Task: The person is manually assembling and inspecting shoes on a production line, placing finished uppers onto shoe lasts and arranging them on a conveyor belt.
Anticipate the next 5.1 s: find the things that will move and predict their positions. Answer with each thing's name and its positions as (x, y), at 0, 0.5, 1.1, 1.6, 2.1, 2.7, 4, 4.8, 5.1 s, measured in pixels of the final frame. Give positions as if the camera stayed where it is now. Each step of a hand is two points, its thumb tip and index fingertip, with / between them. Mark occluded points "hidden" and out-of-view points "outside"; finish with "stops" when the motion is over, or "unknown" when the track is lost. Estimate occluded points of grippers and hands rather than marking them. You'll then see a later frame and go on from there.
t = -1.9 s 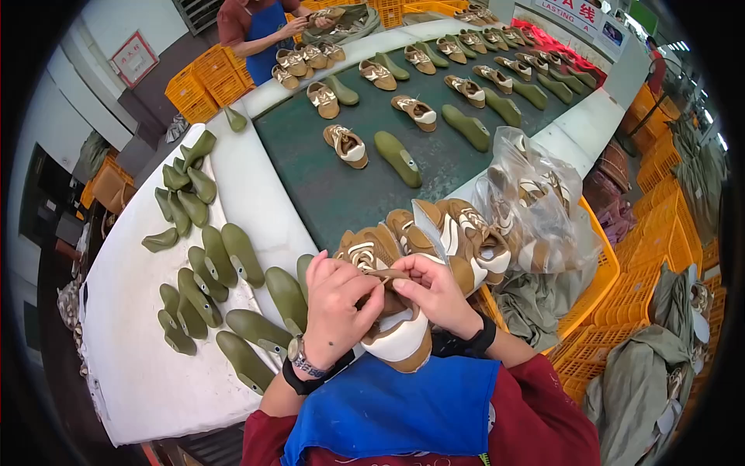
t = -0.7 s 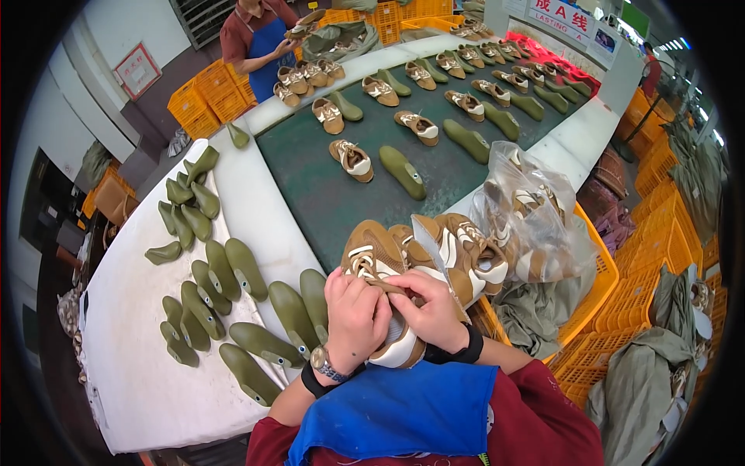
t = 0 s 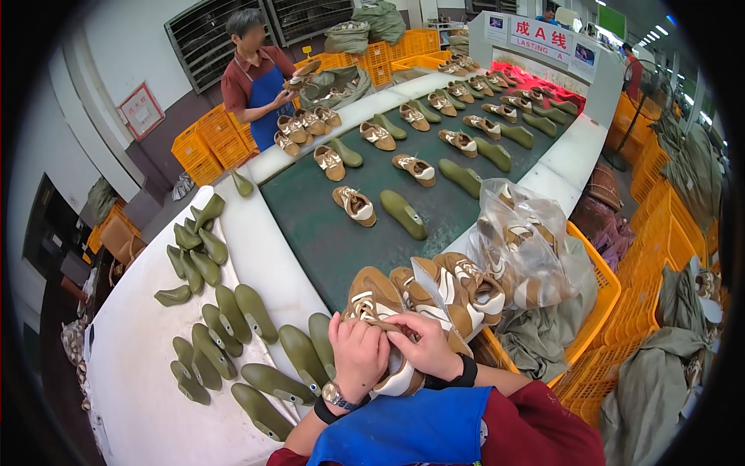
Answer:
brown and white shoe upper: (384, 327) (384, 330) (390, 329) (400, 334) (402, 325) (404, 329) (407, 334) (404, 334) (395, 336)

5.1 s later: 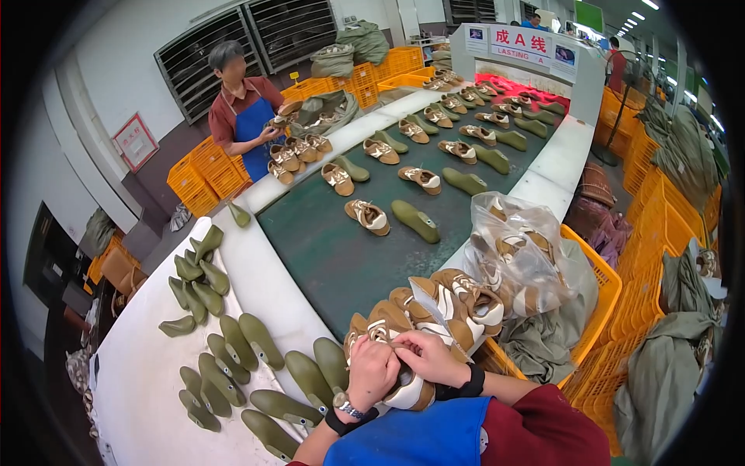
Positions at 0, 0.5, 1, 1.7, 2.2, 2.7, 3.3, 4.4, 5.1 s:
brown and white shoe upper: (395, 354) (400, 355) (398, 347) (397, 345) (364, 322) stops
brown and white shoe upper: (283, 118) (283, 118) (283, 118) (261, 307) (271, 299) (336, 343) (341, 360) (356, 350) (376, 388)
left hand: (394, 356)/(392, 359) (392, 352)/(390, 353) (385, 349)/(385, 347) (291, 329)/(266, 315) (275, 316)/(270, 306) (284, 366)/(287, 359) (292, 372)/(293, 367) (335, 344)/(332, 336) (314, 362)/(334, 360)
right hand: (399, 351)/(395, 344) (397, 350)/(393, 343) (392, 345)/(388, 337) (395, 354)/(387, 341) (435, 325)/(430, 314) (407, 327)/(377, 327) (388, 345)/(385, 344) (359, 338)/(362, 332) (353, 353)/(359, 342)

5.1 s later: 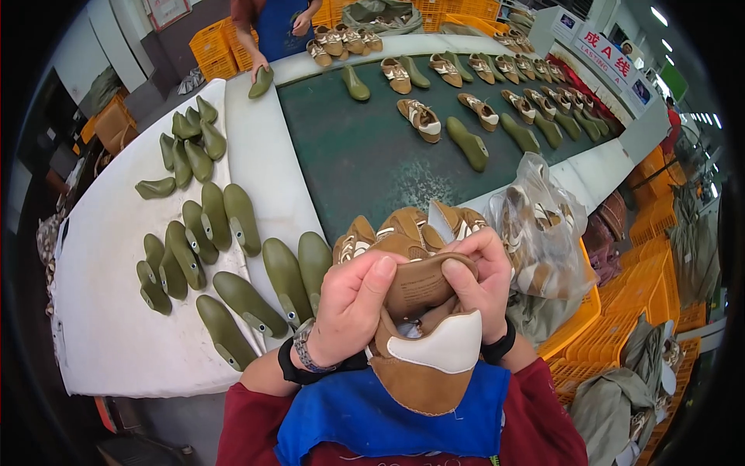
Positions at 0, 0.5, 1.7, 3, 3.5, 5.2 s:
brown and white shoe upper: (421, 320) (421, 321) (420, 313) (407, 302) (406, 302) (501, 263)
left hand: (386, 264)/(405, 268) (389, 263)/(408, 269) (396, 262)/(406, 267) (390, 261)/(381, 233) (386, 258)/(380, 233) (483, 263)/(503, 234)
right hand: (447, 265)/(457, 252) (445, 264)/(453, 253) (443, 260)/(449, 251) (418, 307)/(431, 257) (412, 304)/(427, 256) (504, 266)/(518, 257)

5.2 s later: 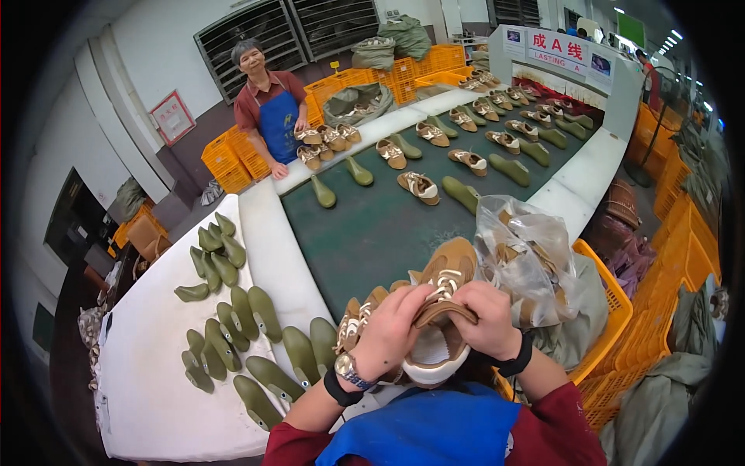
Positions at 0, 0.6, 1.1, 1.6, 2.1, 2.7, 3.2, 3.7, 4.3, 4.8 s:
brown and white shoe upper: (440, 312) (422, 358) (410, 388) (408, 391) (408, 395) (413, 392) (412, 393) (404, 377) (576, 338) (576, 338)
left hand: (426, 316)/(430, 288) (418, 298)/(402, 275) (412, 296)/(415, 286) (416, 295)/(425, 304) (414, 295)/(426, 304) (414, 296)/(427, 304) (414, 298)/(427, 305) (434, 306)/(432, 291) (374, 305)/(379, 291) (345, 337)/(346, 322)
right hand: (447, 313)/(455, 303) (445, 292)/(446, 299) (438, 298)/(440, 305) (439, 295)/(439, 303) (442, 292)/(442, 301) unknown

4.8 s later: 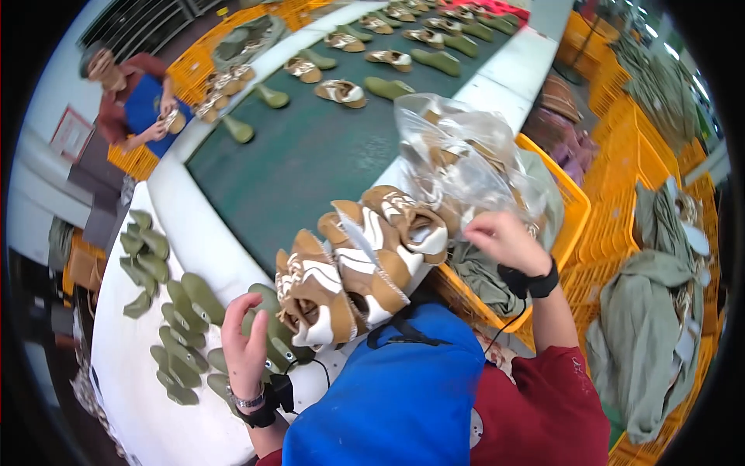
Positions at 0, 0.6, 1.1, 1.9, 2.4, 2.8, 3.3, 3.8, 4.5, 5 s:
brown and white shoe upper: (322, 289) (320, 286) (325, 264) (460, 242) (488, 234) (372, 173) (298, 235) (337, 143) (306, 126) (312, 117)
green plastic shoe last: (203, 298) (203, 298) (203, 298) (275, 181) (351, 127) (336, 119) stops
left hand: (262, 316)/(256, 298) (273, 341)/(266, 326) (198, 316)/(183, 308) (272, 185)/(266, 176) (367, 135)/(355, 127) (288, 140)/(308, 143) (211, 226)/(217, 213) (227, 273)/(230, 268) (234, 371)/(234, 369) (282, 356)/(254, 342)
right hand: (470, 236)/(469, 233) (341, 341)/(324, 324) (342, 319)/(337, 283) (481, 307)/(501, 268) (505, 309)/(524, 279) (430, 254)/(430, 226) (363, 303)/(338, 288) (365, 147)/(336, 134) (321, 139)/(310, 138) (311, 183)/(293, 180)

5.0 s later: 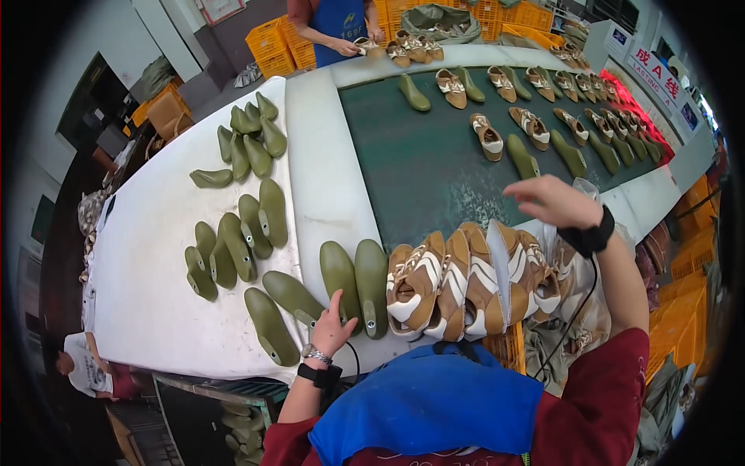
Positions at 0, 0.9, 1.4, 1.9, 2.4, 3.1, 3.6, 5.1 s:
brown and white shoe upper: (416, 285) (416, 285) (416, 285) (416, 285) (416, 285) (398, 257) (406, 229) (399, 292)
green plastic shoe last: (371, 287) (373, 278) (370, 285) (369, 287) (457, 178) (471, 163) (474, 180) (474, 180)
green plastic shoe last: (340, 283) (321, 299) stops
left hand: (356, 321)/(338, 293) (352, 334)/(340, 317) (371, 318)/(376, 309) (359, 314)/(360, 296) (407, 299)/(404, 274) (397, 311)/(400, 293) (419, 303)/(419, 274) (383, 313)/(376, 305)
right hand: (525, 209)/(510, 195) (366, 337)/(369, 323) (358, 321)/(357, 305) (346, 312)/(351, 301) (466, 173)/(465, 170) (460, 190)/(454, 183) (431, 251)/(417, 227) (415, 295)/(396, 290)

